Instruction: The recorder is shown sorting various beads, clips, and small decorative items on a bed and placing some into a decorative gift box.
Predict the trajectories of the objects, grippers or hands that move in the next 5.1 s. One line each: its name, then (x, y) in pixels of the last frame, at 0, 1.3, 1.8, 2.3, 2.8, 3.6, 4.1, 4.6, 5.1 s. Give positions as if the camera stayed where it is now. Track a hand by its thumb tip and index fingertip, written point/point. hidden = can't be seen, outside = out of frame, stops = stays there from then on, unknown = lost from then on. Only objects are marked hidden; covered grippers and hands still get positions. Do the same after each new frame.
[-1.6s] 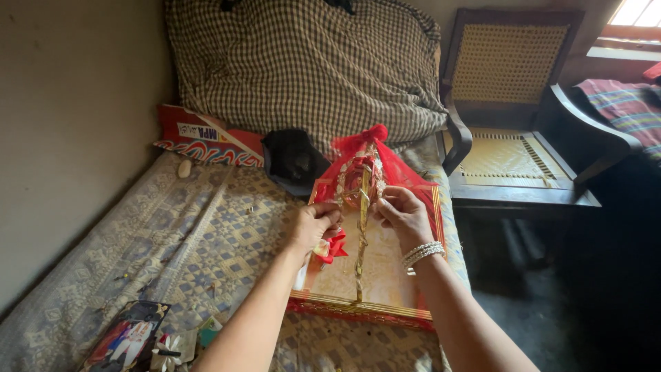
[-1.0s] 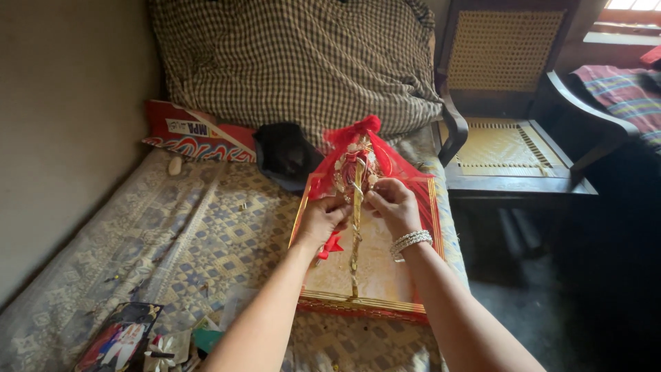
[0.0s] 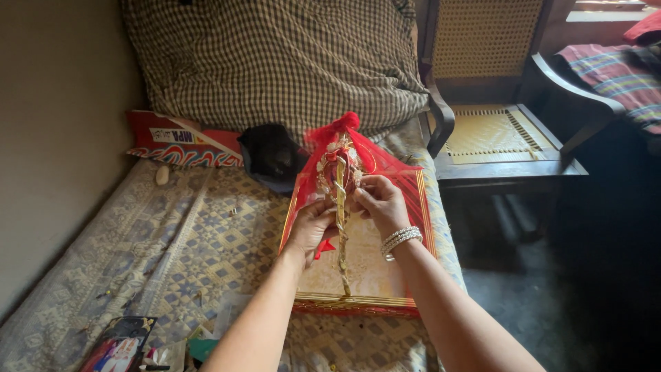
left hand: (339, 209)/(344, 204) (339, 207)/(344, 204) (340, 208)/(345, 204) (342, 209)/(345, 197) (334, 213)/(340, 203) (258, 324)/(252, 277) outside outside outside
right hand: (358, 190)/(358, 184) (356, 204)/(358, 194) (350, 202)/(349, 193) (347, 211)/(347, 218) (353, 206)/(344, 207) (365, 272)/(369, 243) outside/(334, 326) (329, 368)/(341, 328) (330, 370)/(341, 328)

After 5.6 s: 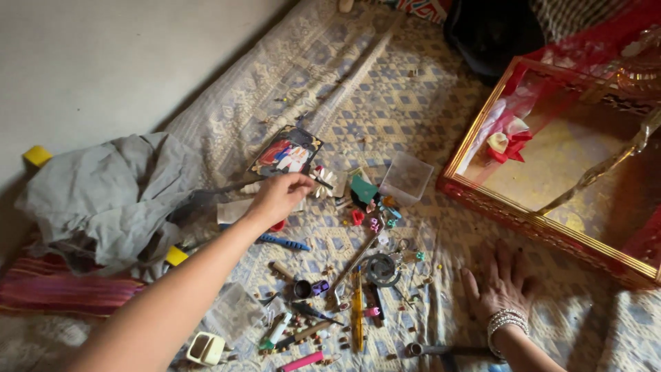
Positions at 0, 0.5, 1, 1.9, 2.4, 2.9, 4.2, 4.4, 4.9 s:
small green card: (362, 188) (366, 192) (352, 192) (327, 191) (365, 202) (373, 203) (515, 196) (499, 202) (508, 203)
thick black hair band: (360, 202) (344, 217) (327, 233) (323, 238) stops
left hand: (307, 190)/(310, 186) (371, 200)/(373, 179) (318, 239)/(327, 229) (319, 190)/(326, 185) (348, 191)/(355, 191) (355, 211)/(363, 196) (503, 180)/(513, 184) (484, 189)/(492, 195) (490, 184)/(502, 188)

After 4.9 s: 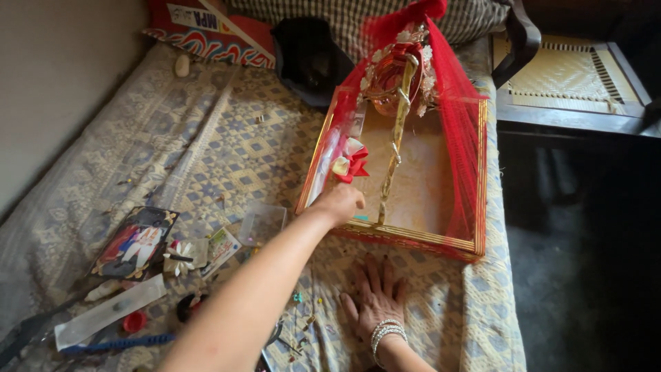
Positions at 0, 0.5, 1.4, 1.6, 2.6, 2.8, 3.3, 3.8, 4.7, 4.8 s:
thick black hair band: (189, 308) (189, 308) (189, 308) (189, 308) (189, 308) (189, 308) (196, 300) (180, 298) stops
white daisy hair clip: (179, 257) (184, 257) (193, 257) (197, 259) (166, 268) (160, 261) stops
left hand: (350, 205)/(361, 205) (224, 231)/(238, 224) (177, 267)/(191, 250) (189, 270)/(193, 249) (146, 270)/(152, 255) (181, 281)/(191, 273) (195, 296)/(197, 288) (178, 279)/(181, 268) (192, 254)/(196, 240) (183, 258)/(188, 243)
right hand: (344, 299)/(360, 264) (345, 297)/(358, 265) (348, 299)/(366, 266) (350, 298)/(365, 266) (349, 298)/(365, 265) (350, 298)/(366, 267) (351, 297)/(366, 264) (372, 273)/(401, 255) stops

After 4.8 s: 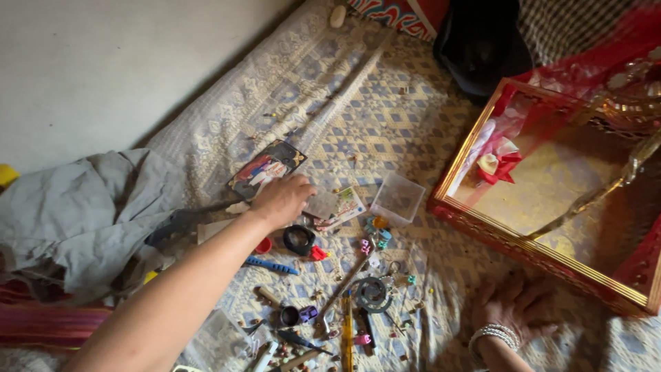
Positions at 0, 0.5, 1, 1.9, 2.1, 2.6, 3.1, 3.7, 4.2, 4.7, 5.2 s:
white daisy hair clip: (289, 202) (289, 202) (284, 199) (273, 166) stops
pink pom-pom hair tie: (269, 204) (269, 204) (263, 203) (255, 193) stops
long translucent plastic case: (217, 230) (217, 230) (217, 230) (259, 216) (264, 214) (253, 222) stops
black-bordered photo: (268, 170) (248, 167) stops
left hand: (305, 205)/(312, 193) (238, 201)/(245, 190) (260, 215)/(263, 202) (254, 201)/(256, 199) (268, 222)/(272, 210) (297, 231)/(300, 229) (313, 231)/(319, 220) (333, 256)/(336, 258) (337, 259)/(337, 260) (338, 258)/(337, 258) (340, 250)/(337, 242)

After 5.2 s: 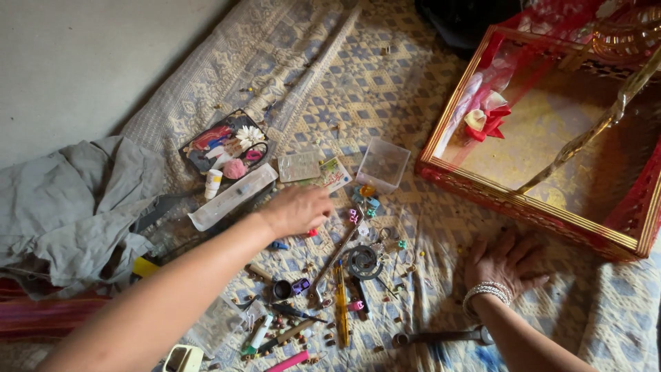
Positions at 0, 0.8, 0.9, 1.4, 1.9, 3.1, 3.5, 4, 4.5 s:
white daisy hair clip: (249, 137) (249, 137) (249, 137) (249, 137) (253, 129) (381, 162) (372, 167) (378, 169) (378, 169)
left hand: (327, 220)/(324, 213) (233, 158)/(230, 154) (223, 151)/(221, 146) (243, 169)/(239, 158) (249, 140)/(250, 139) (381, 169)/(379, 174) (379, 174)/(380, 162) (342, 149)/(345, 142) (301, 176)/(304, 169)
right hand: (480, 238)/(515, 225) (482, 241)/(520, 227) (481, 241)/(518, 227) (483, 243)/(517, 231) (482, 241)/(516, 227) (479, 240)/(513, 227) (480, 240)/(514, 227) (479, 242)/(515, 227) (467, 242)/(481, 220)

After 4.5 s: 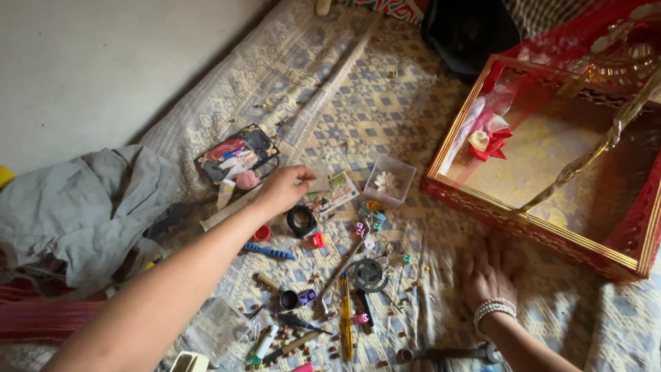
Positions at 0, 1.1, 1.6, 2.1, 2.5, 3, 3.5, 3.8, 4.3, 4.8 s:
thick black hair band: (302, 220) (301, 222) (279, 190) (274, 186) stops
small pale pink flower clip: hidden (315, 205) (315, 205) (314, 204) (314, 204) (312, 197) (312, 205) (314, 203) (357, 179) (375, 178)
left hand: (311, 185)/(314, 179) (299, 212)/(300, 203) (270, 179)/(272, 173) (315, 212)/(315, 204) (310, 204)/(313, 199) (307, 198)/(312, 191) (308, 200)/(312, 195) (309, 199)/(314, 193) (353, 173)/(358, 168) (367, 167)/(373, 162)

